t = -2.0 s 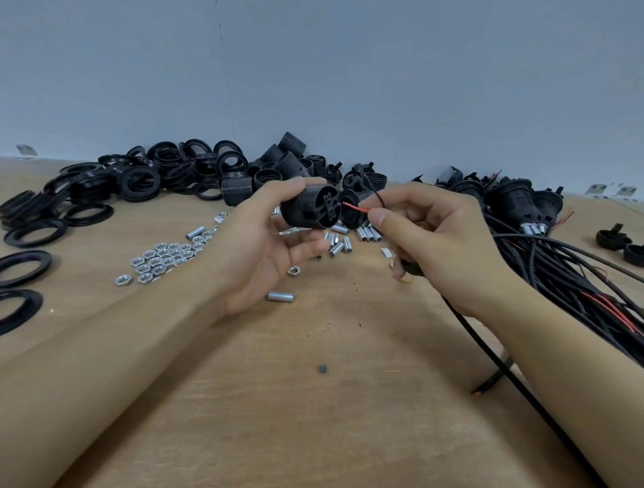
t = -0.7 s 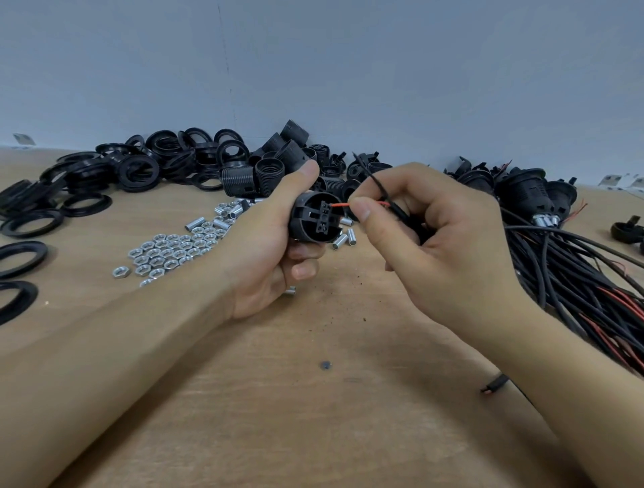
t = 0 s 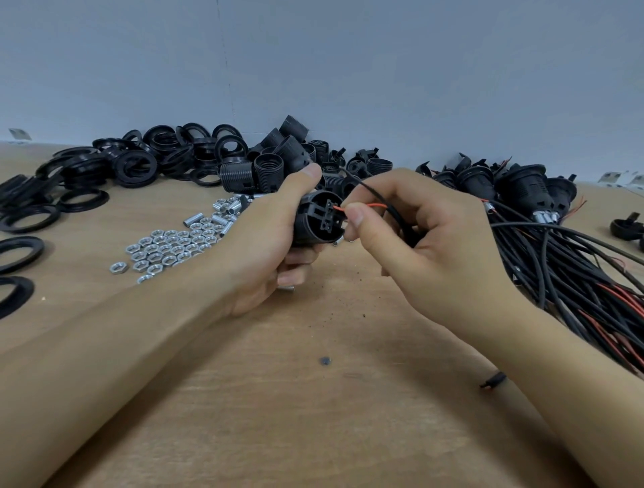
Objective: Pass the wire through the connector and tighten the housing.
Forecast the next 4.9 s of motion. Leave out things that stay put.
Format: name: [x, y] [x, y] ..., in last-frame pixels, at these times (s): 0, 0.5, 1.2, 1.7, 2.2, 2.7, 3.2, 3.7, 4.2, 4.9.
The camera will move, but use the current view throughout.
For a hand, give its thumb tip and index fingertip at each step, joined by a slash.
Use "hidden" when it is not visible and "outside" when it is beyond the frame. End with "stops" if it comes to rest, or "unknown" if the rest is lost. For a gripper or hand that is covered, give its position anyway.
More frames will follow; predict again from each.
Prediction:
black threaded socket body: [318, 216] [326, 235] [321, 225] [316, 225] [307, 223] [307, 227] [308, 233] [311, 238] [309, 243] [310, 231]
black cable with red and black wires: [402, 223] [399, 226] [395, 224] [391, 224] [370, 210] [396, 239] [391, 245] [392, 253] [385, 260] [486, 332]
black socket cap with metal stem: [415, 237] [403, 253] [386, 275] [384, 278] [404, 259] [420, 238] [416, 247] stops
left hand: [323, 167]/[322, 228] [337, 188]/[344, 245] [325, 175]/[338, 241] [317, 173]/[329, 240] [316, 178]/[326, 241] [324, 186]/[326, 233] [330, 196]/[330, 238] [334, 204]/[352, 230] [330, 213]/[338, 247] [320, 186]/[319, 224]
right hand: [353, 208]/[349, 217] [353, 210]/[354, 218] [348, 212]/[355, 218] [346, 214]/[351, 223] [372, 180]/[356, 187] [351, 217]/[346, 221] [344, 238]/[344, 242] [346, 249]/[344, 249] [335, 251]/[335, 255] [393, 261]/[353, 203]

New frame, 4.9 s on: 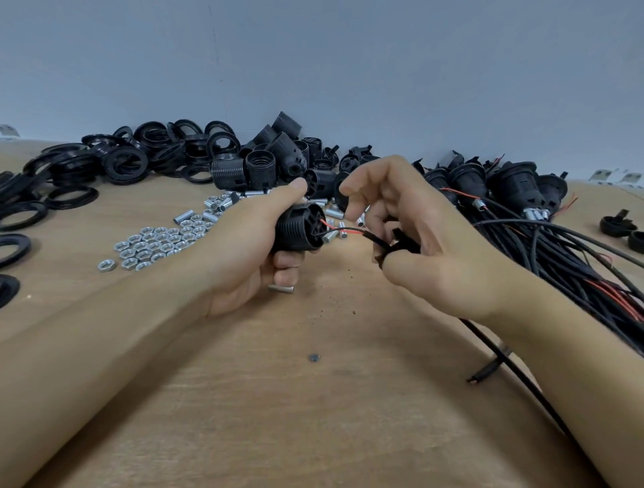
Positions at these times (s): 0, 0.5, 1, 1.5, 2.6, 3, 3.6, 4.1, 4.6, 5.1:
black threaded socket body: [300, 227] [289, 215] [285, 209] [295, 214] [299, 228] [297, 232] [354, 167] [331, 204] [328, 213] [323, 224]
black cable with red and black wires: [473, 328] [451, 309] [396, 234] [396, 230] [380, 240] [399, 225] [425, 205] [404, 218] [401, 222] [393, 227]
black socket cap with metal stem: [401, 247] [383, 247] [354, 219] [340, 214] [332, 231] [329, 233] [388, 176] [363, 204] [359, 212] [352, 222]
black plastic shade ring: hidden hidden hidden hidden hidden hidden hidden hidden [54, 200] [194, 201]
left hand: [310, 183]/[309, 221] [292, 173]/[301, 203] [277, 141]/[290, 197] [295, 176]/[301, 199] [283, 179]/[320, 191] [291, 183]/[326, 195] [249, 182]/[245, 194] [189, 198]/[171, 190] [144, 201]/[100, 190] [192, 189]/[178, 192]
right hand: [382, 258]/[341, 199] [359, 263]/[362, 213] [332, 247]/[331, 200] [320, 232]/[330, 186] [324, 251]/[320, 206] [323, 249]/[318, 208] [380, 191]/[376, 160] [360, 222]/[352, 187] [359, 227]/[351, 191] [358, 234]/[345, 205]

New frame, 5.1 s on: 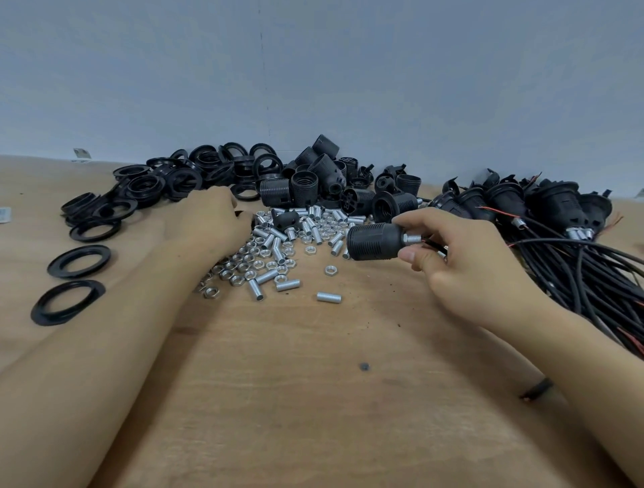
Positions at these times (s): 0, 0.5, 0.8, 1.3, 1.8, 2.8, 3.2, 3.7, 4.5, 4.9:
black threaded socket body: [367, 241] [363, 253] [349, 262] [349, 262] [367, 222] [367, 222] [364, 228] [370, 216] [373, 221] [376, 219]
black cable with red and black wires: [436, 246] [430, 255] [420, 272] [417, 274] [441, 248] hidden hidden hidden hidden hidden
black socket cap with metal stem: [394, 239] [389, 250] [378, 266] [377, 266] [398, 229] [399, 229] [396, 232] [401, 222] stops
black plastic shade ring: [243, 217] [251, 199] [267, 200] [253, 213] [334, 208] [344, 216] [340, 226] [350, 212] [353, 217] [358, 216]
left hand: [242, 207]/[229, 209] [251, 205]/[256, 176] [271, 206]/[282, 182] [269, 220]/[261, 212] [330, 204]/[345, 184] [325, 244]/[353, 184] [322, 216]/[349, 178] [316, 185]/[335, 173] [298, 162]/[328, 161] [289, 166]/[320, 168]
right hand: [400, 251]/[389, 224] [396, 261]/[384, 234] [373, 281]/[369, 240] [373, 278]/[366, 245] [389, 239]/[386, 221] [403, 220]/[386, 241] [395, 225]/[386, 238] [403, 216]/[392, 226] [400, 222]/[390, 223] [403, 220]/[393, 217]

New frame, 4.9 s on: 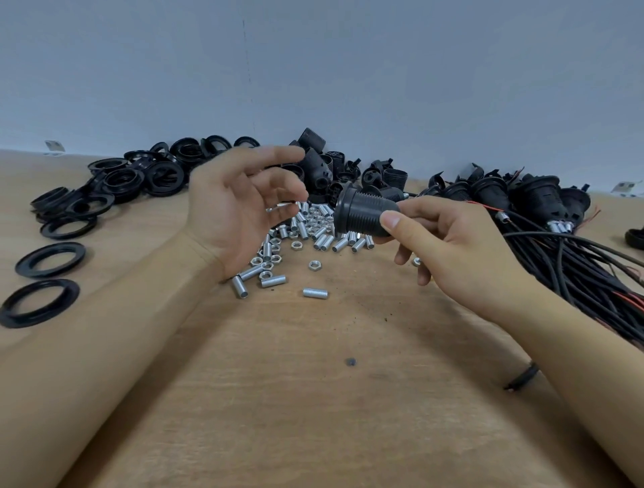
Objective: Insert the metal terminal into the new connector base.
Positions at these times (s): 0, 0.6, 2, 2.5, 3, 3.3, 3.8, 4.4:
black threaded socket body: [362, 212] [508, 170] [487, 181] stops
black cable with red and black wires: hidden [573, 307] [523, 241] stops
black socket cap with metal stem: [389, 217] [527, 181] [503, 195] stops
black plastic shade ring: [344, 209] [503, 161] [481, 171] stops
silver hex nut: [296, 244] [296, 244] hidden [306, 251] [305, 249] [304, 247] [317, 231] [336, 215]
silver hex nut: hidden [421, 261] [416, 261] [388, 271] [388, 272] [391, 267] hidden hidden
left hand: [273, 158]/[305, 161] [295, 187]/[309, 183] [288, 241]/[304, 241] [300, 248]/[313, 249] [311, 260]/[302, 259] [309, 254]/[310, 249] [315, 231]/[325, 229] [334, 220]/[335, 212]
right hand: [389, 213]/[380, 210] [543, 193]/[542, 193] [418, 260]/[412, 260] [390, 271]/[377, 253] [387, 275]/[387, 272] [389, 271]/[387, 263] [372, 252]/[353, 245] [359, 257]/[358, 247]

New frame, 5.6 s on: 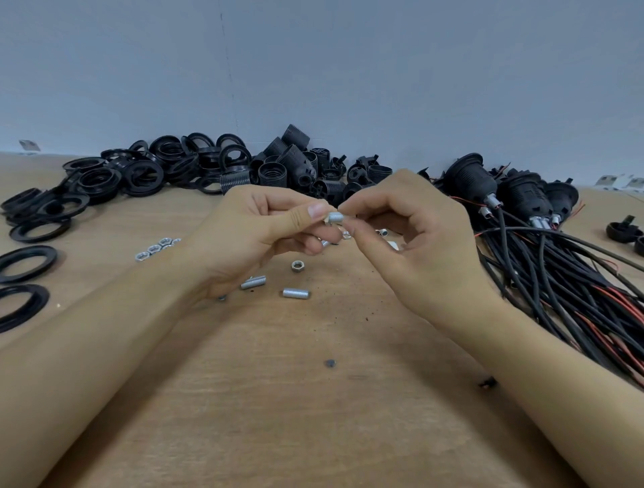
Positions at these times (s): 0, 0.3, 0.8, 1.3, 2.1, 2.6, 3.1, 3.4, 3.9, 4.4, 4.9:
silver hex nut: [327, 217] [332, 215] [343, 208] [345, 214] [367, 211] [382, 212] [378, 218] [373, 223] [368, 229] [368, 231] [362, 234]
silver threaded metal tube: [336, 217] [340, 216] [349, 209] [350, 215] [370, 211] [384, 212] [380, 218] [376, 223] [371, 230] [371, 231] [365, 234]
black pronged socket cap: hidden hidden hidden hidden [254, 213] [253, 215] [245, 205] [249, 196] hidden hidden hidden
left hand: [323, 211]/[337, 218] [325, 229]/[337, 200] [283, 212]/[323, 170] [281, 204]/[317, 160] [265, 223]/[265, 214] [267, 217]/[256, 189] [253, 208]/[257, 205] [243, 199]/[251, 190] [271, 221]/[276, 203] [285, 228]/[290, 216] [289, 224]/[294, 212]
right hand: [352, 222]/[345, 214] [348, 218]/[349, 198] [357, 214]/[365, 188] [358, 216]/[365, 193] [379, 210]/[378, 191] [393, 211]/[385, 202] [387, 215]/[382, 207] [381, 223]/[376, 213] [374, 228]/[368, 219] [372, 228]/[368, 220] [365, 233]/[359, 224]

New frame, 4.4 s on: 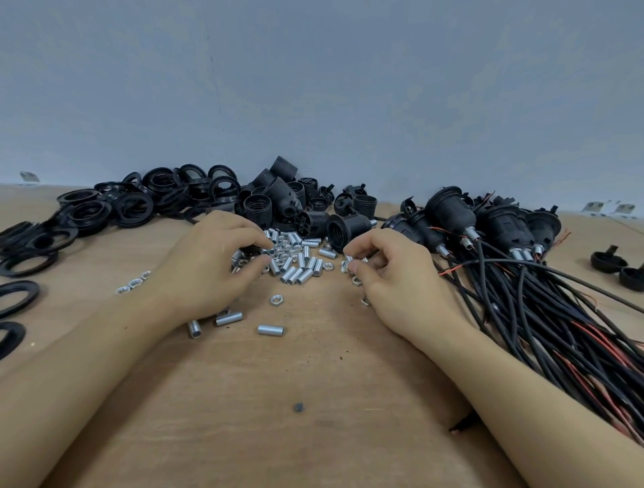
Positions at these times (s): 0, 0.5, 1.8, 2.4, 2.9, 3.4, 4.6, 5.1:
silver hex nut: [346, 265] [341, 267] [340, 272] [319, 251] [296, 260] [296, 268] [293, 268] [297, 272]
silver threaded metal tube: [349, 265] [344, 267] [343, 270] [321, 251] [299, 259] [300, 269] stops
black pronged connector base: hidden hidden hidden [256, 254] [272, 259] [276, 268] [272, 267] [275, 275]
left hand: [265, 262]/[271, 249] [269, 257]/[274, 245] [324, 203]/[318, 201] [276, 276]/[273, 237] [298, 294]/[278, 242] [300, 300]/[283, 248] [296, 295]/[279, 249] [298, 306]/[284, 248]
right hand: [350, 261]/[344, 254] [344, 265]/[337, 258] [346, 267]/[340, 264] [329, 253]/[331, 238] [305, 265]/[311, 252] [305, 275]/[308, 265] [306, 271]/[298, 252] [306, 271]/[308, 258]

